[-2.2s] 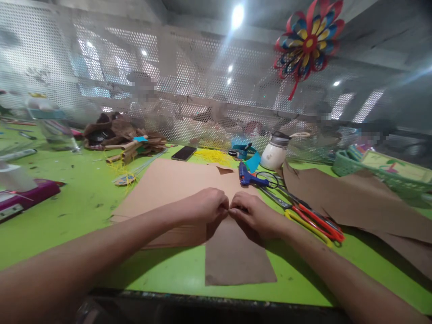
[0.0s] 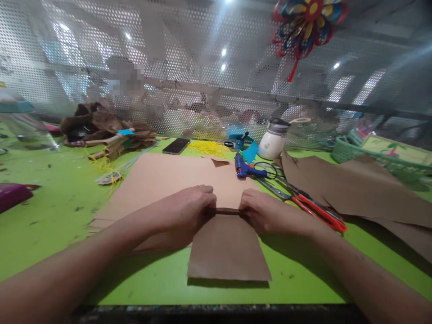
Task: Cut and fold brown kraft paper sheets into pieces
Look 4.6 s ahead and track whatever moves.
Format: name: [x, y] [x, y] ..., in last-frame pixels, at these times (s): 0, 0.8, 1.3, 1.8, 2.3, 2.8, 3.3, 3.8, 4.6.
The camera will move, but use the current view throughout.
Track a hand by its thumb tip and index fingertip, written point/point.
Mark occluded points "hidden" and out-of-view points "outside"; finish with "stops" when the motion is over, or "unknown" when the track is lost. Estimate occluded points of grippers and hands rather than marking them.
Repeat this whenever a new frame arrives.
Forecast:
small folded brown kraft paper piece: [227, 245] [227, 249] [227, 251] [216, 250] [222, 245] [224, 247] [223, 249] [223, 248] [231, 245]
left hand: [207, 214]/[211, 219] [211, 213]/[211, 220] [214, 212]/[214, 216] [224, 202]/[205, 220] [226, 205]/[221, 218] [229, 212]/[229, 222] [226, 214]/[226, 223] [228, 210]/[225, 220] [221, 214]/[206, 225]

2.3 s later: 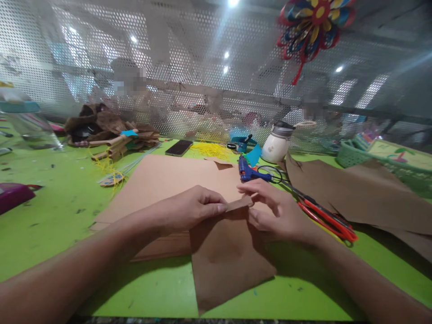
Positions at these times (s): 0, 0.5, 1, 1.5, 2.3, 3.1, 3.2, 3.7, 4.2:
small folded brown kraft paper piece: [227, 253] [230, 255] [228, 257] [228, 256] [237, 253] [232, 248] [230, 249] [230, 255] [224, 267]
left hand: [232, 210]/[226, 224] [234, 217]/[234, 228] [231, 220]/[231, 229] [233, 215]/[230, 226] [226, 219]/[210, 231] [222, 212]/[228, 216] [222, 214]/[226, 219] [216, 214]/[210, 223] [227, 221]/[226, 228]
right hand: [247, 208]/[236, 193] [241, 206]/[245, 217] [243, 211]/[242, 218] [242, 215]/[237, 223] [243, 210]/[246, 220] [243, 209]/[250, 221] [241, 214]/[244, 222] [240, 214]/[248, 225] [236, 219]/[241, 230]

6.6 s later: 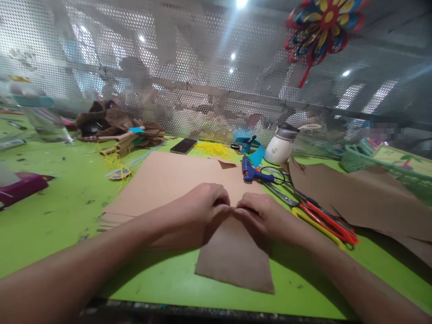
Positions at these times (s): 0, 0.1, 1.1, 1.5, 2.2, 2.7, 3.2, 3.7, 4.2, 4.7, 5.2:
small folded brown kraft paper piece: [235, 249] [232, 244] [232, 250] [232, 246] [233, 243] [232, 248] [232, 241] [231, 244] [224, 246] [228, 247] [231, 241]
left hand: [228, 209]/[227, 213] [223, 207]/[221, 212] [229, 212]/[226, 220] [228, 214]/[225, 223] [219, 216]/[220, 223] [216, 219]/[218, 226] [216, 215]/[218, 220] [217, 219]/[222, 221] [230, 200]/[218, 214] [239, 212]/[221, 223] [234, 212]/[230, 222]
right hand: [234, 212]/[236, 217] [237, 209]/[237, 213] [235, 217]/[232, 218] [239, 216]/[237, 221] [251, 219]/[244, 223] [254, 223]/[246, 226] [245, 212]/[242, 215] [244, 216]/[246, 224] [243, 216]/[245, 227] [248, 214]/[237, 210] [249, 199]/[242, 193]

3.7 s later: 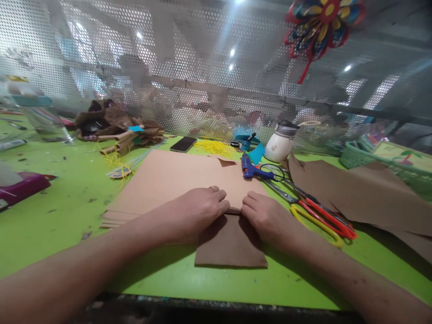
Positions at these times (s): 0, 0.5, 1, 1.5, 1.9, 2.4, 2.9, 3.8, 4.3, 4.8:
small folded brown kraft paper piece: [230, 239] [224, 241] [227, 242] [231, 237] [240, 237] [250, 234] [245, 239] [244, 226] [256, 238] [245, 226]
left hand: [217, 216]/[221, 217] [229, 197]/[217, 211] [238, 208]/[220, 220] [233, 209]/[230, 219] [238, 211]/[236, 218] [233, 209]/[223, 219] [233, 211]/[222, 222] [233, 199]/[214, 209] [234, 199]/[218, 210] [241, 212]/[241, 221]
right hand: [244, 212]/[245, 220] [242, 213]/[245, 223] [247, 210]/[236, 207] [248, 196]/[241, 190] [249, 200]/[248, 206] [251, 194]/[254, 204] [248, 203]/[250, 211] [256, 192]/[261, 207] [265, 204]/[247, 179] [260, 204]/[245, 203]

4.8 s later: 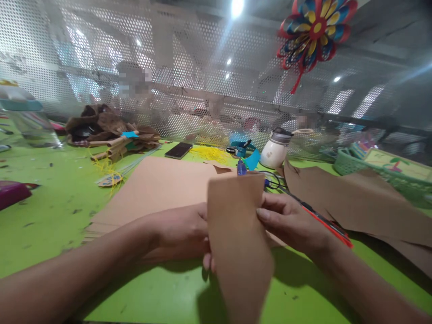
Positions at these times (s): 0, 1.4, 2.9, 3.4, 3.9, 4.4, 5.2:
small folded brown kraft paper piece: [240, 241] [226, 253] [227, 252] [218, 261] [226, 252] [227, 253] [222, 253]
left hand: [235, 226]/[236, 235] [218, 222]/[221, 225] [205, 230]/[209, 235] [204, 225]/[206, 233] [211, 221]/[210, 227] [208, 227]/[206, 230] [232, 214]/[218, 232]
right hand: [256, 217]/[240, 215] [229, 223]/[230, 226] [246, 229]/[242, 231] [249, 223]/[240, 227] [234, 226]/[230, 223] [236, 223]/[234, 229] [244, 217]/[227, 213]

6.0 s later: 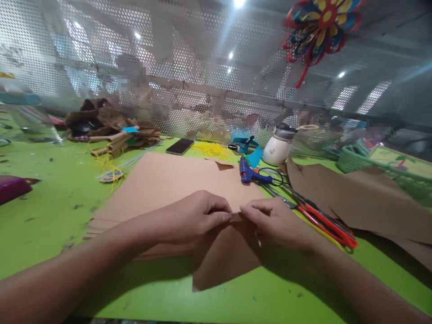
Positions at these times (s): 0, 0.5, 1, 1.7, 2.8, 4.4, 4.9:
small folded brown kraft paper piece: [226, 249] [233, 240] [236, 238] [243, 239] [232, 237] [263, 268] [237, 216]
left hand: [232, 218]/[231, 229] [231, 214]/[238, 223] [227, 212]/[234, 217] [229, 213]/[219, 231] [217, 210]/[215, 215] [243, 222]/[238, 230] unknown
right hand: [242, 207]/[248, 228] [248, 209]/[247, 216] [253, 205]/[255, 216] [251, 205]/[251, 216] [249, 213]/[248, 222] [262, 244]/[237, 211] [256, 211]/[240, 200]

